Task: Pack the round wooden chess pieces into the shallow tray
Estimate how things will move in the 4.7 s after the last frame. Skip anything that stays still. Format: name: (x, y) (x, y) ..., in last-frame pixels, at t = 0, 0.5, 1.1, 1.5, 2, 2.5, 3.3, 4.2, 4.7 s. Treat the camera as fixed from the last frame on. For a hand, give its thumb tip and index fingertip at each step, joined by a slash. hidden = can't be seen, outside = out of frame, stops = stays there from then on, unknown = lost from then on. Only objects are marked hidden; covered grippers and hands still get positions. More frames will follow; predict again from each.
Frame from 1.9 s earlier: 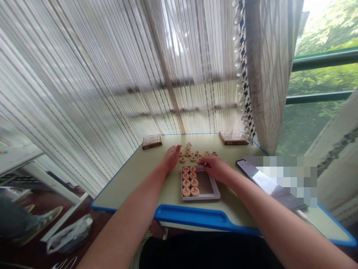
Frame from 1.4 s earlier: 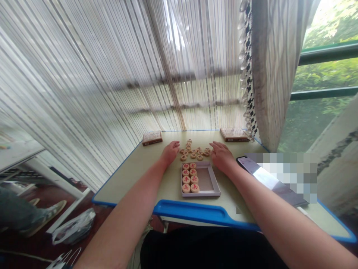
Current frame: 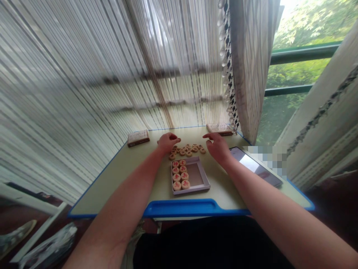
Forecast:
round wooden chess piece: (177, 140) (192, 142) (195, 165) stops
round wooden chess piece: (202, 150) (202, 150) (202, 150) (202, 150) (202, 150) (202, 150) (200, 149) (197, 172) (198, 171)
left hand: (181, 140)/(177, 139) (191, 145)/(191, 142) (181, 143)/(180, 141) (182, 147)/(179, 145) stops
right hand: (209, 141)/(203, 137) (195, 148)/(193, 142) (196, 169)/(196, 164) (195, 170)/(192, 166) (197, 165)/(196, 162) (196, 165)/(195, 162) (199, 149)/(199, 146) (197, 167)/(194, 165) (196, 164)/(194, 163)

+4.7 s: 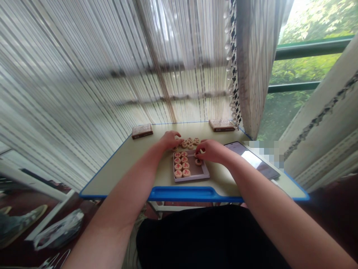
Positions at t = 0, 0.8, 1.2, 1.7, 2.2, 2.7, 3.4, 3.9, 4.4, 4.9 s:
round wooden chess piece: hidden hidden hidden hidden hidden (178, 141) (189, 135) (194, 138) (198, 152) (198, 151)
left hand: (183, 140)/(180, 137) (182, 141)/(180, 137) (182, 141)/(180, 137) (176, 139)/(182, 137) (178, 141)/(181, 137) (181, 141)/(181, 139) (189, 136)/(188, 131) (192, 136)/(193, 131) (181, 136)/(180, 134) (181, 131)/(180, 131)
right hand: (196, 155)/(196, 154) (201, 163)/(196, 161) (202, 162)/(196, 161) (200, 158)/(195, 154) (204, 139)/(200, 138) (202, 139)/(199, 139) (197, 141)/(195, 135) (196, 142)/(195, 138) (200, 154)/(198, 149) (200, 154)/(197, 149)

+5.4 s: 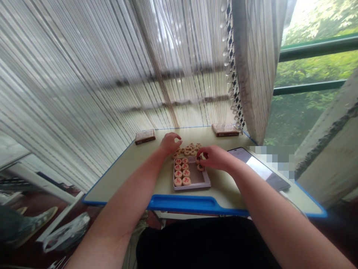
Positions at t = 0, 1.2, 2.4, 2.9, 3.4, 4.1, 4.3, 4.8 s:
round wooden chess piece: hidden (178, 146) (184, 145) (192, 144) (197, 152) (199, 164) stops
left hand: (182, 140)/(181, 139) (179, 145)/(181, 143) (187, 146)/(186, 144) (190, 145)/(190, 136) (188, 138)/(188, 138) (183, 142)/(180, 140) (182, 142)/(179, 140) (186, 146)/(192, 144)
right hand: (201, 161)/(198, 158) (207, 147)/(201, 143) (202, 146)/(198, 144) (196, 149)/(192, 143) (197, 155)/(197, 150) (201, 169)/(203, 163) (200, 169)/(202, 162) (204, 153)/(208, 153)

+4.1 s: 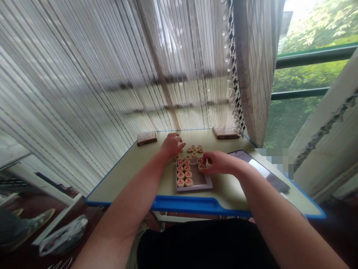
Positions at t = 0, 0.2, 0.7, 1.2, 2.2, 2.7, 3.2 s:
left hand: (185, 144)/(182, 142) (184, 144)/(181, 142) (188, 148)/(194, 146) (190, 151)/(191, 149) (192, 144)/(191, 142) (193, 155)/(193, 152) (194, 154)/(194, 153)
right hand: (203, 170)/(205, 164) (203, 170)/(204, 163) (206, 155)/(210, 155) (206, 153)/(209, 151) (205, 154)/(206, 152) stops

